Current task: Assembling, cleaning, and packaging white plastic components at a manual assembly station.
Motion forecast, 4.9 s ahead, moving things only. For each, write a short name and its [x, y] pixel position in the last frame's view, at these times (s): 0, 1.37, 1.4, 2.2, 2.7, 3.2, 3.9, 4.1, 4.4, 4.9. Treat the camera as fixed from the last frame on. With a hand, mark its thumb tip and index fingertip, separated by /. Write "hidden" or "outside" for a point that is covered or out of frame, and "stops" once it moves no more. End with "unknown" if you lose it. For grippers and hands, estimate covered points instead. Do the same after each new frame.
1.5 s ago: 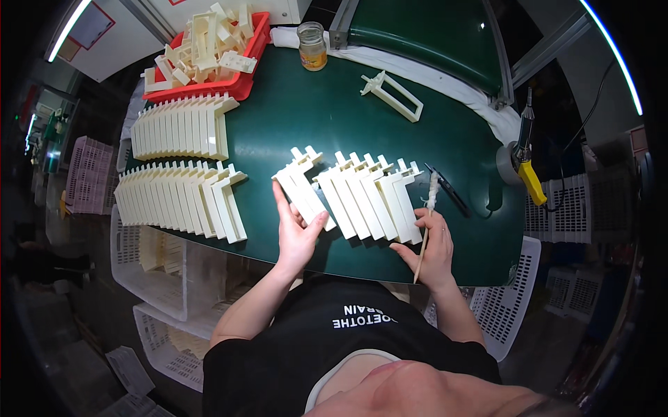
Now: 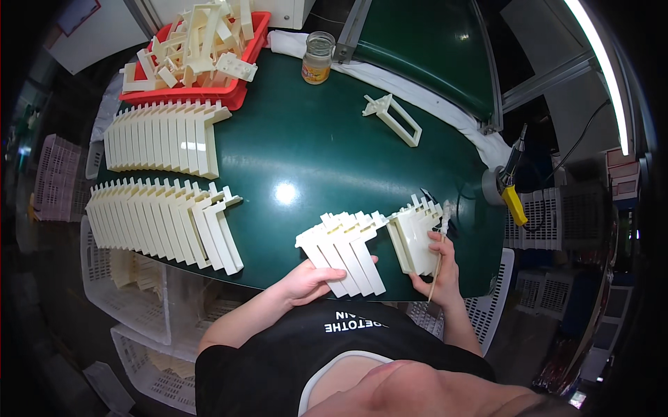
stack of white plastic frames: [342, 253] [333, 242] [333, 242] [336, 261] stops
wooden swab stick with cloth tip: [439, 250] [461, 238] stops
clear plastic bag: hidden hidden hidden hidden hidden [502, 324] [285, 314] [266, 344] [178, 313] [183, 275]
left hand: [347, 272]/[363, 244] [328, 252]/[338, 232] [323, 255]/[333, 236] [280, 262]/[289, 246] [335, 314]/[349, 293] [434, 364]/[469, 339] [245, 284]/[252, 276] [227, 323]/[221, 313] [65, 287]/[128, 239] [115, 243]/[124, 241]
right hand: [412, 274]/[433, 247] [382, 288]/[382, 271] [385, 285]/[385, 269] unknown

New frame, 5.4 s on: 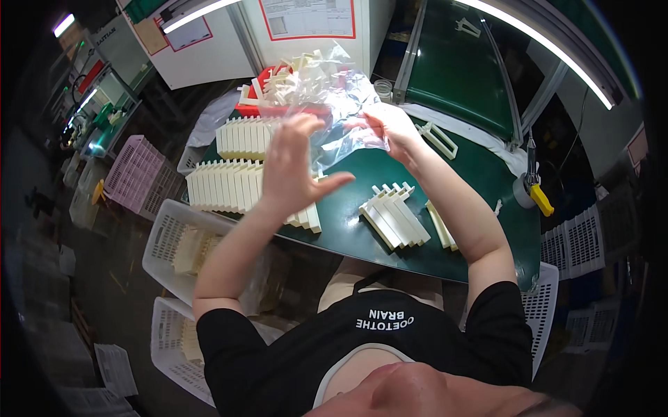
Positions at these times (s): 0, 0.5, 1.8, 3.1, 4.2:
clear plastic bag: [329, 109] [353, 135] [367, 154] [335, 151] [398, 156]
left hand: [341, 159]/[320, 121] [341, 153]/[332, 153] [364, 149]/[363, 151] [267, 103]/[269, 112] [347, 130]/[362, 149]
right hand: [365, 107]/[358, 113] [387, 127]/[381, 131] [381, 156]/[384, 150] [388, 126]/[386, 136] [458, 115]/[442, 121]

